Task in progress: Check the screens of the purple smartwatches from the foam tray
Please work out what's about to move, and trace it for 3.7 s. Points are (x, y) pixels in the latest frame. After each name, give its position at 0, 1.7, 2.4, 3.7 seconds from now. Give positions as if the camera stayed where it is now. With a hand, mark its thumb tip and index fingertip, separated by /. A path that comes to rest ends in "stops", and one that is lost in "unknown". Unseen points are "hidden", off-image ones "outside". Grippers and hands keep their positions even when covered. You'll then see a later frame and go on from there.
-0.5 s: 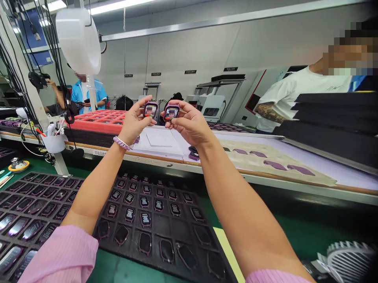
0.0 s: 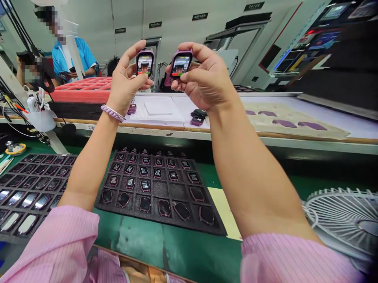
purple smartwatch: (145, 64) (144, 118) (138, 119) (70, 136)
purple smartwatch: (181, 65) (167, 119) hidden (173, 138)
left hand: (144, 78)/(145, 42) (148, 119)/(146, 107) (138, 121)/(138, 108) (60, 135)/(61, 125)
right hand: (173, 71)/(177, 49) (165, 120)/(164, 109) unknown

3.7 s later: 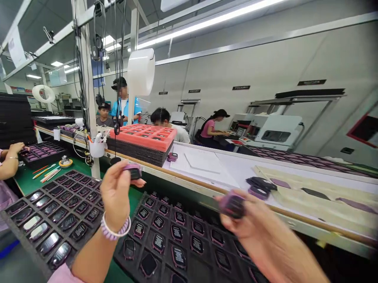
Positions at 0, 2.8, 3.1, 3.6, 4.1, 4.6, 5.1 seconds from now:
purple smartwatch: (133, 172) (197, 229) (173, 199) (170, 192) (173, 195) (177, 199) (179, 198)
purple smartwatch: (233, 206) hidden hidden hidden (228, 216) (204, 209) (200, 207)
left hand: (129, 170)/(128, 161) (210, 254)/(204, 226) (185, 213)/(181, 190) (182, 203)/(175, 188) (177, 202)/(176, 187) (185, 205)/(182, 191) (183, 204)/(183, 190)

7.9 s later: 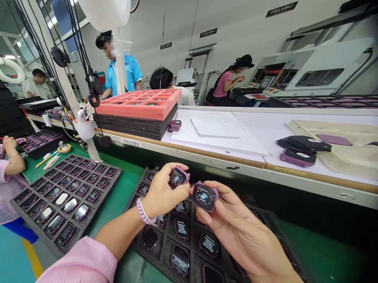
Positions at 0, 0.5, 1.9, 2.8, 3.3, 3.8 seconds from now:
purple smartwatch: (178, 178) (187, 176) (193, 183) (197, 186) stops
purple smartwatch: (205, 197) (217, 187) (215, 190) stops
left hand: (189, 186)/(187, 170) (189, 171)/(187, 162) (200, 187)/(195, 174) (199, 181)/(200, 175) (199, 189)/(201, 177) (204, 187)/(199, 176)
right hand: (216, 195)/(206, 183) (226, 182)/(212, 174) (210, 195)/(207, 176) (222, 185)/(212, 176) (212, 190)/(211, 178) (215, 190)/(210, 176)

